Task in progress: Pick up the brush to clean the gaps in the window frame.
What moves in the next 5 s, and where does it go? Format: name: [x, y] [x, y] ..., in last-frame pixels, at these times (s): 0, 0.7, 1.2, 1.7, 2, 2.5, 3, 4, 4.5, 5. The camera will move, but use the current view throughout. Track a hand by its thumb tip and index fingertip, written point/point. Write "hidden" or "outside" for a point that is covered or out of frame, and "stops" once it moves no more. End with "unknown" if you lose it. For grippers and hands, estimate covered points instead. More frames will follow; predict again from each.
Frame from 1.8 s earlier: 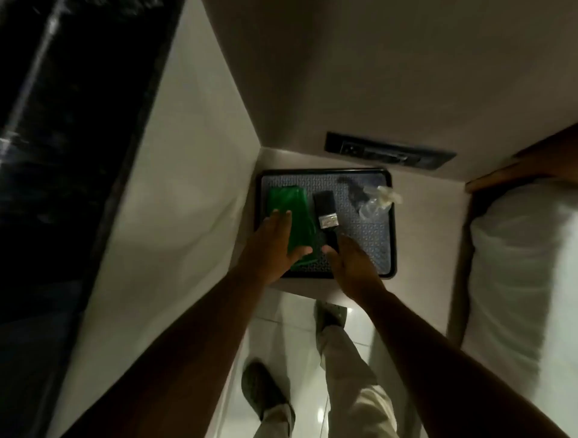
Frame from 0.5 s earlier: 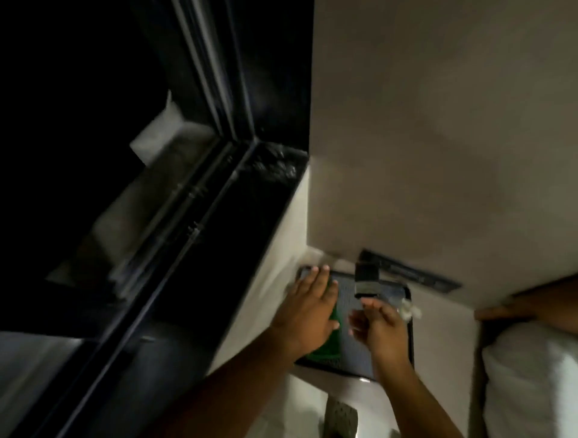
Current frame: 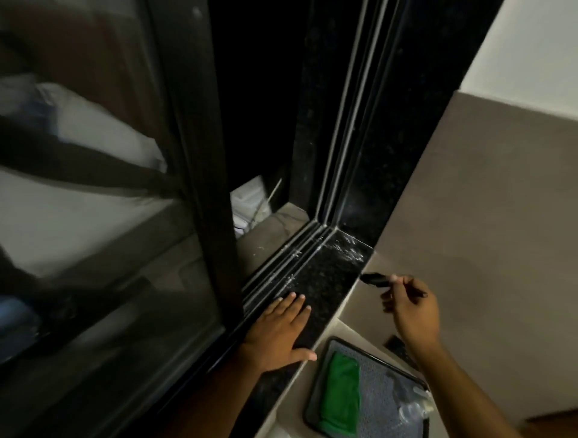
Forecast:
black paintbrush: [392, 284] [296, 219] [304, 232] [320, 223] [327, 229] [300, 233] [289, 233] [266, 227] [289, 217] [297, 236]
right hand: [394, 281]/[387, 284] [306, 205]/[300, 219] [312, 220]/[305, 233] [329, 221]/[318, 229] [335, 224]/[324, 231] [311, 223]/[303, 233] [285, 219]/[283, 232] [264, 222]/[260, 232] [284, 217]/[284, 228] [296, 228]/[296, 239]

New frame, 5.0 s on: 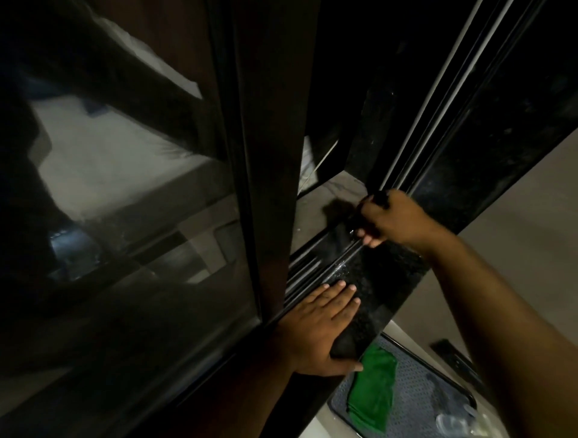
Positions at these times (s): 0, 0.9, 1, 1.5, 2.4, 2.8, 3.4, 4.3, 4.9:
black paintbrush: [360, 217] [370, 223] [358, 230] [388, 208] [404, 203] [381, 205] [379, 200] [382, 210] [353, 209]
right hand: [360, 207]/[357, 221] [371, 214]/[364, 223] [365, 217]/[358, 227] [391, 204]/[381, 213] [409, 188]/[400, 206] [398, 183]/[390, 197] [393, 182]/[381, 197] [402, 188]/[389, 198] [358, 190]/[357, 206]

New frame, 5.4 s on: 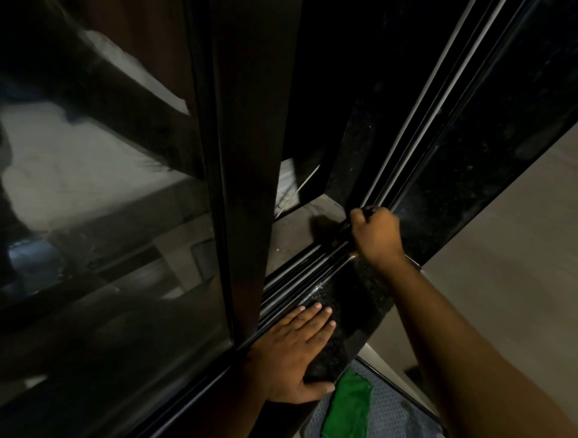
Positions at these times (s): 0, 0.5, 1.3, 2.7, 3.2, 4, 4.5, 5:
black paintbrush: [348, 229] [299, 256] [308, 253] [374, 224] [379, 232] [372, 237] [365, 233] [376, 211]
right hand: [349, 211]/[344, 229] [306, 218]/[312, 249] [316, 220]/[321, 242] [375, 208]/[376, 223] [400, 207]/[391, 228] [386, 214]/[379, 227] [372, 218]/[364, 232] [380, 199]/[381, 217]

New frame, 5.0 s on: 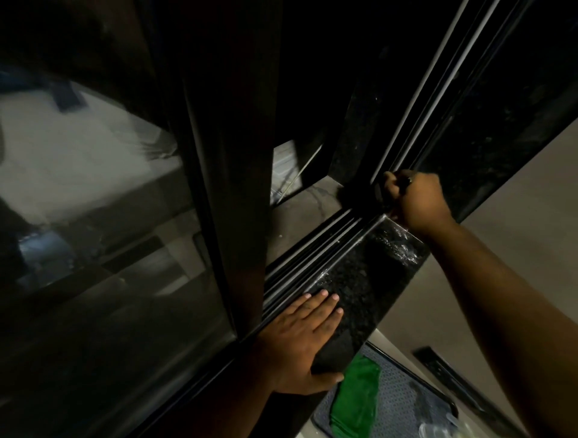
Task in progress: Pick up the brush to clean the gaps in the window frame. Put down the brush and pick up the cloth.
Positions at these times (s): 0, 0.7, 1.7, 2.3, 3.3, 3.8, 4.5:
black paintbrush: [384, 191] [369, 207] [359, 227] [384, 283] [421, 419] [391, 422] [389, 423]
left hand: [339, 366]/[338, 303] [341, 366]/[340, 302] [338, 369]/[338, 304] [342, 299]/[346, 295] [414, 411]/[418, 408] [384, 413]/[384, 414] [351, 388]/[345, 384]
right hand: [388, 178]/[389, 197] [382, 185]/[376, 202] [368, 206]/[361, 225] [376, 295]/[374, 278] [427, 424]/[421, 416] [399, 430]/[392, 424] [364, 394]/[374, 394]

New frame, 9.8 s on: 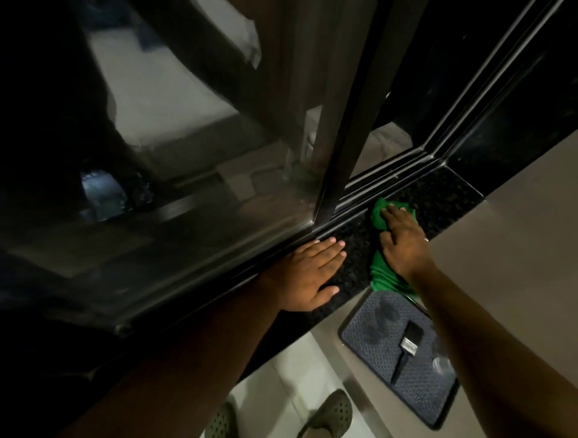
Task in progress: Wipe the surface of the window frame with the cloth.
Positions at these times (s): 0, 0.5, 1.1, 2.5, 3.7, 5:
green cloth: [393, 248] [389, 248] [374, 255] [436, 201] [436, 209] [374, 260]
left hand: [334, 285]/[340, 252] [323, 288]/[328, 257] [326, 285]/[330, 253] [391, 247]/[398, 221] [388, 246]/[395, 218] [326, 277]/[330, 256]
right hand: [382, 233]/[386, 214] [374, 230]/[381, 211] [361, 237]/[374, 217] [430, 178]/[440, 164] [416, 199]/[426, 181] [358, 244]/[360, 222]

